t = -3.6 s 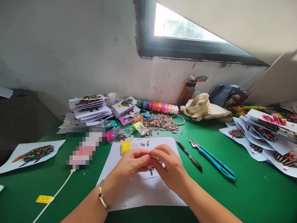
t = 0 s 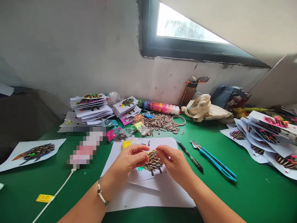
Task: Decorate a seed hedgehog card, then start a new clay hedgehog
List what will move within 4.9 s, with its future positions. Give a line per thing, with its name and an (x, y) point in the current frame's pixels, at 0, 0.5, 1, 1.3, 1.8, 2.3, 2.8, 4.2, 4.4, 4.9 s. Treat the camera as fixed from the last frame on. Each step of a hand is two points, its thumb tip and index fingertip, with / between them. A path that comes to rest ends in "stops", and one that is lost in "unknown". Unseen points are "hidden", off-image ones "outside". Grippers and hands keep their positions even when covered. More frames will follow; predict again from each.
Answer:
left hand: (150, 153)/(149, 150) (152, 154)/(146, 155) (146, 148)/(143, 153) (145, 145)/(142, 154) (146, 148)/(143, 155) stops
right hand: (159, 152)/(155, 153) (161, 151)/(158, 150) (164, 146)/(162, 145) (162, 148)/(163, 155) (162, 149)/(161, 151) (162, 152)/(157, 152) (161, 153)/(156, 156) (162, 155)/(159, 157) (162, 154)/(158, 157) (162, 154)/(159, 159)

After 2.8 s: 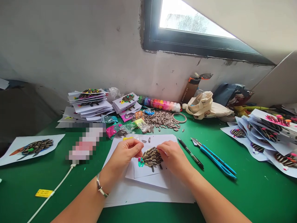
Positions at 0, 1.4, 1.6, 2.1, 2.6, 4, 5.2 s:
left hand: (145, 144)/(144, 150) (145, 143)/(144, 150) (145, 144)/(143, 150) (146, 144)/(143, 151) (147, 145)/(144, 151) (153, 151)/(153, 142) (146, 148)/(149, 150)
right hand: (162, 150)/(156, 152) (163, 152)/(159, 153) (163, 151)/(158, 153) (162, 151)/(159, 156) (161, 151)/(158, 155) (153, 155)/(149, 153) (156, 158)/(152, 159)

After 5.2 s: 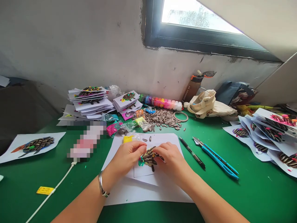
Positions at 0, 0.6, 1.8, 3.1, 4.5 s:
left hand: (147, 147)/(150, 149) (146, 147)/(149, 151) (147, 151)/(152, 152) (150, 158)/(156, 161) (148, 156)/(155, 157)
right hand: (157, 157)/(153, 157) (161, 157)/(155, 160) (160, 162)/(154, 168) (162, 160)/(155, 166) (162, 159)/(155, 163)

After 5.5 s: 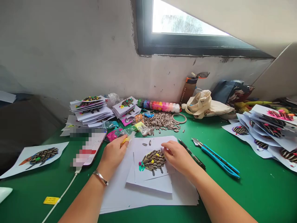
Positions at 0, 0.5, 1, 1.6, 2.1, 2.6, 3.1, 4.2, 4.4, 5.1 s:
bag of yellow clay: (126, 140) (125, 145) (126, 141) (135, 144) stops
bag of teal clay: (111, 125) (111, 125) (111, 125) (111, 125) (112, 125) (133, 122) (152, 141) (152, 158) (152, 158) (153, 160)
bag of light green clay: (141, 128) (135, 125) (136, 120) (146, 129) (153, 129) stops
left hand: (126, 141)/(126, 135) (128, 146)/(131, 141) (128, 145)/(131, 137) (119, 135)/(121, 131) (110, 126)/(107, 123) (126, 120)/(127, 113) (155, 146)/(154, 136) (156, 152)/(149, 160) (156, 153)/(148, 162) (156, 154)/(149, 163)
right hand: (165, 149)/(160, 148) (140, 132)/(136, 132) (140, 118)/(138, 121) (149, 126)/(147, 125) (162, 140)/(158, 140) (162, 140)/(157, 136) (156, 147)/(155, 149) (157, 153)/(158, 157) (157, 153)/(157, 156) (156, 156)/(155, 157)

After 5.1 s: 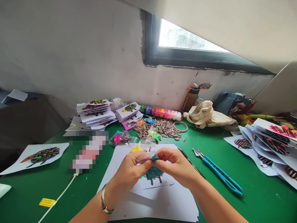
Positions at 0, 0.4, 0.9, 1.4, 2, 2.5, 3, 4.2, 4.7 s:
bag of teal clay: (153, 167) (153, 168) (152, 171) (150, 173) (150, 171) (150, 169) (150, 172) (148, 171) (148, 174)
right hand: (156, 163)/(156, 164) (159, 164)/(159, 167) (157, 161)/(157, 164) (158, 164)/(158, 167) (157, 164)/(159, 169) (159, 160)/(154, 160) (158, 162)/(153, 163) (153, 164)/(161, 167) (155, 161)/(158, 171)

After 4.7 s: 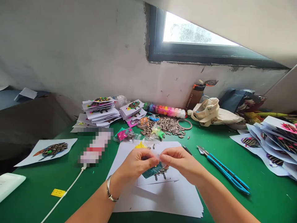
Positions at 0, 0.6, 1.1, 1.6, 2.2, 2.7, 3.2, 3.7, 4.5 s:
bag of teal clay: (153, 168) (153, 170) (156, 149) (157, 151) (155, 153) (151, 156) (150, 160) (150, 159) (140, 138)
small teal clay piece: hidden hidden hidden hidden hidden hidden hidden (162, 155) (172, 138)
left hand: (160, 159)/(157, 166) (161, 158)/(155, 167) (152, 148)/(149, 145) (152, 153)/(152, 161) (153, 152)/(152, 162) (151, 149)/(152, 151) (155, 152)/(154, 157) (154, 150)/(154, 155) (140, 135)/(140, 136)
right hand: (160, 157)/(163, 166) (160, 161)/(162, 165) (161, 150)/(163, 157) (163, 152)/(164, 159) (162, 159)/(154, 162) (158, 164)/(153, 163) (159, 161)/(157, 165) (161, 158)/(161, 160) (175, 136)/(173, 137)

